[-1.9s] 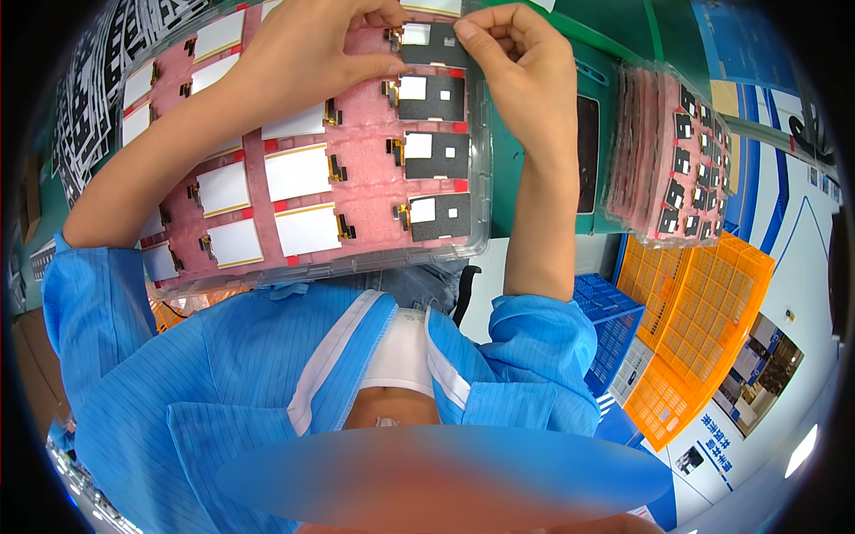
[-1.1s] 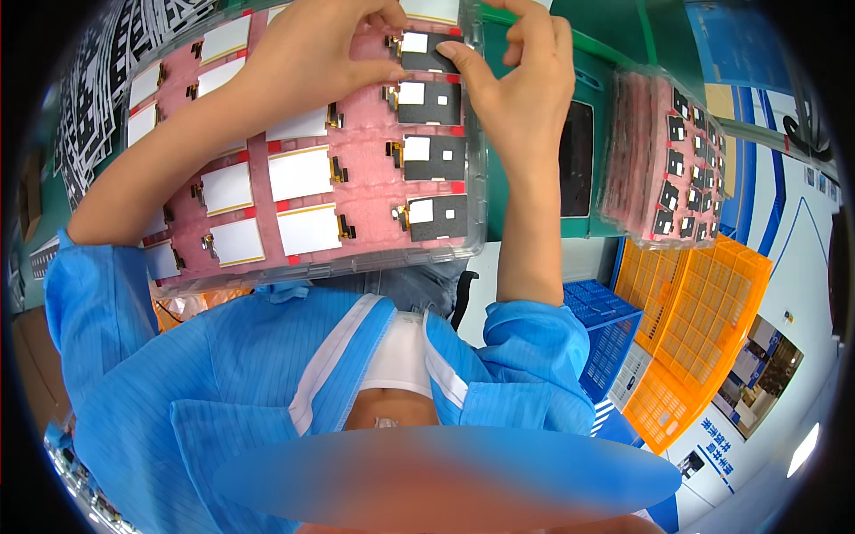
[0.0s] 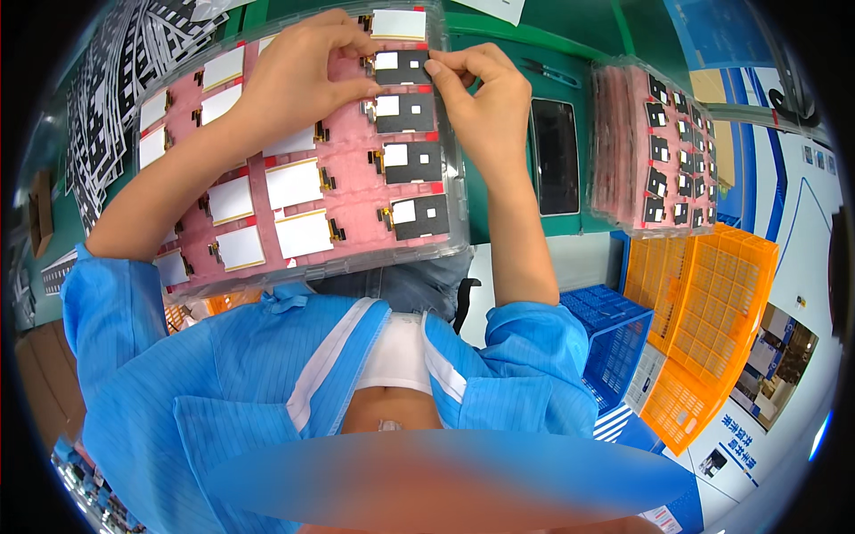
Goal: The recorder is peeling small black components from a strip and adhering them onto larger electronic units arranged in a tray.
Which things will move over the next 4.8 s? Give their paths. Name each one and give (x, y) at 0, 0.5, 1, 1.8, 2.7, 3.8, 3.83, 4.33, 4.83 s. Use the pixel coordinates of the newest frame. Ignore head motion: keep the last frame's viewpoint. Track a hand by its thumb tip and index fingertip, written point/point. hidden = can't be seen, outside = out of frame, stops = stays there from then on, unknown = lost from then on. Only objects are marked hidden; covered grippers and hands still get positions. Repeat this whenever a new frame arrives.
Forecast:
black die-cut sticker: hidden outside outside (451, 23) (408, 28) stops
white backing strip with black stickers: (492, 8) outside outside outside stops
left hand: (362, 84)/(368, 50) outside outside (366, 20)/(375, 5) (366, 54)/(363, 21) (368, 54)/(363, 23) (368, 54)/(363, 23) (368, 54)/(361, 23) (375, 51)/(371, 20)
right hand: (431, 62)/(434, 55) outside outside (467, 12)/(461, 2) (424, 17)/(430, 10) (423, 20)/(429, 20) (422, 20)/(428, 21) (421, 24)/(431, 17) (417, 25)/(432, 6)

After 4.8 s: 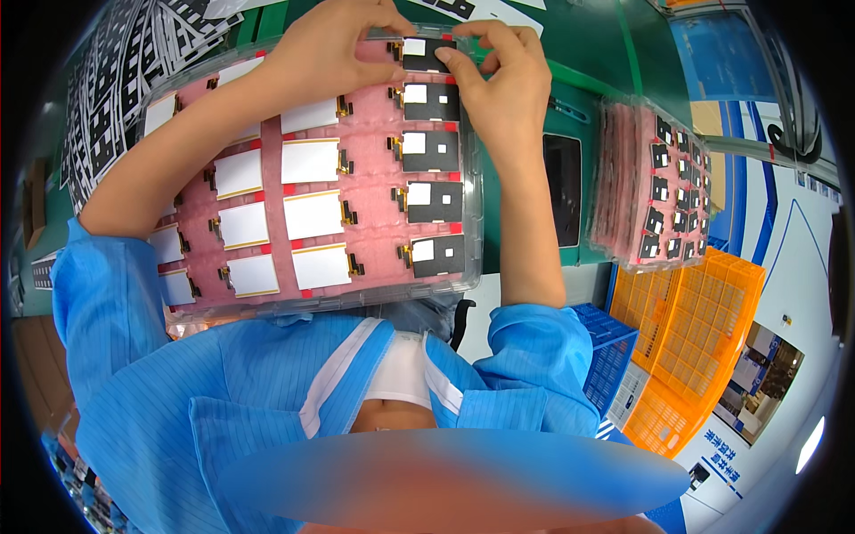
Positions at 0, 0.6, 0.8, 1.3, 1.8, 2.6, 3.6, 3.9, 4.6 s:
black die-cut sticker: hidden (449, 8) (448, 8) (452, 9) (518, 7) (341, 267) (312, 272) (312, 271) (305, 282)
white backing strip with black stickers: (484, 8) outside (442, 5) (446, 8) (443, 5) hidden hidden hidden hidden
left hand: (396, 74)/(394, 40) outside outside (445, 5)/outside outside (301, 276)/(290, 237) (295, 283)/(287, 241) stops
right hand: (441, 51)/(459, 33) (471, 12)/(480, 3) (451, 18)/(467, 6) (454, 19)/(467, 9) (525, 13)/(541, 6) (367, 251)/(368, 232) (312, 241)/(321, 240) (314, 241)/(323, 240) (307, 244)/(314, 238)

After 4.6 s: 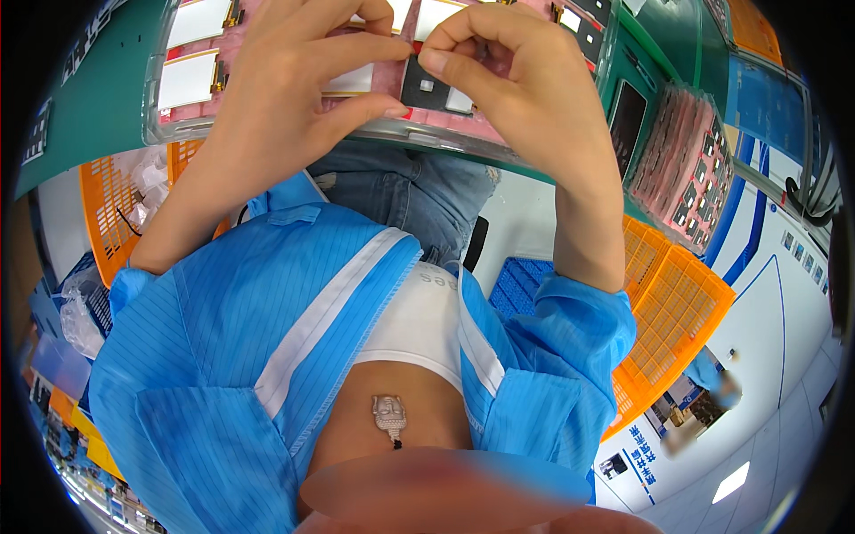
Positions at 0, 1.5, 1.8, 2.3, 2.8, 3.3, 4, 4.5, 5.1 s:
left hand: (370, 110)/(390, 49) (410, 91)/(404, 59) (412, 85)/(415, 58) (413, 97)/(411, 72) (375, 95)/(418, 37) outside outside outside outside
right hand: (427, 58)/(436, 58) (431, 67)/(442, 61) (431, 66)/(444, 61) (435, 42)/(462, 36) (711, 24)/(675, 17) outside outside outside outside

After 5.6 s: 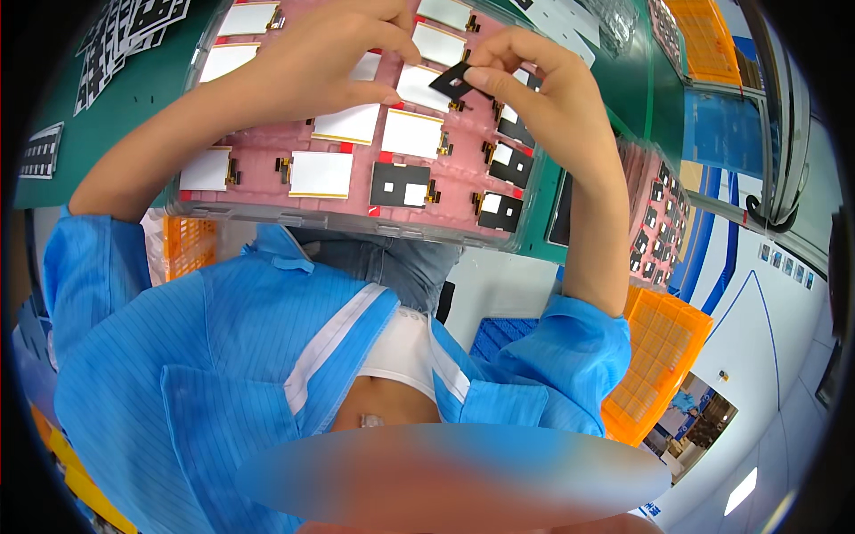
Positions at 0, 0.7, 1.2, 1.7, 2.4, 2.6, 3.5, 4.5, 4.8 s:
black die-cut sticker: (454, 81) (425, 87) (430, 87) (425, 86) (428, 87) (426, 90) (428, 86) (416, 85) (416, 85)
white backing strip with black stickers: (550, 19) (550, 19) (550, 19) (550, 19) (550, 19) (550, 19) (550, 19) (514, 12) (511, 14)
right hand: (465, 81)/(472, 68) (430, 70)/(437, 72) (426, 70)/(434, 73) (418, 70)/(427, 73) (427, 73)/(432, 70) (428, 74)/(433, 68) (426, 67)/(434, 59) (508, 8)/(518, 4) (505, 11)/(517, 7)

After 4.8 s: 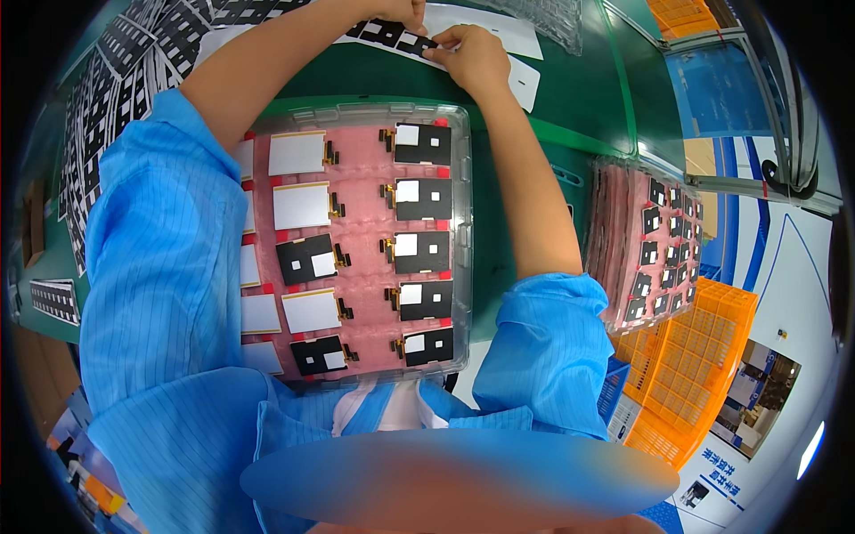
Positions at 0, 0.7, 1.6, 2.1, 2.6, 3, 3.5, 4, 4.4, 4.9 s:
black die-cut sticker: (417, 44) (480, 26) (326, 320) (303, 321) stops
white backing strip with black stickers: (430, 55) (425, 45) (453, 137) stops
left hand: (414, 36)/(406, 26) (406, 28)/(395, 19) (281, 314)/(282, 278) (305, 326)/(278, 315) (302, 330)/(272, 319) (301, 332)/(270, 319) (301, 339)/(270, 319) stops
right hand: (422, 56)/(434, 44) (485, 39)/(494, 27) (343, 277)/(343, 265) (310, 289)/(312, 272) (308, 279)/(317, 266) stops

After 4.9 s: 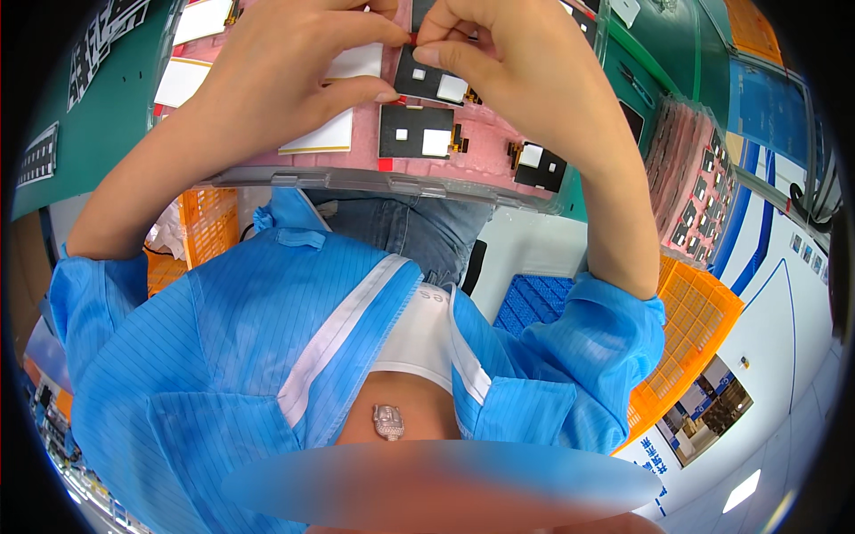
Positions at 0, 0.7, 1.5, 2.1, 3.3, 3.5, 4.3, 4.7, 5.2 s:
left hand: (397, 110)/(399, 51) (402, 97)/(401, 48) (366, 84)/(410, 33) outside outside outside outside outside outside
right hand: (434, 45)/(440, 44) (430, 50)/(444, 49) outside outside outside outside outside outside outside

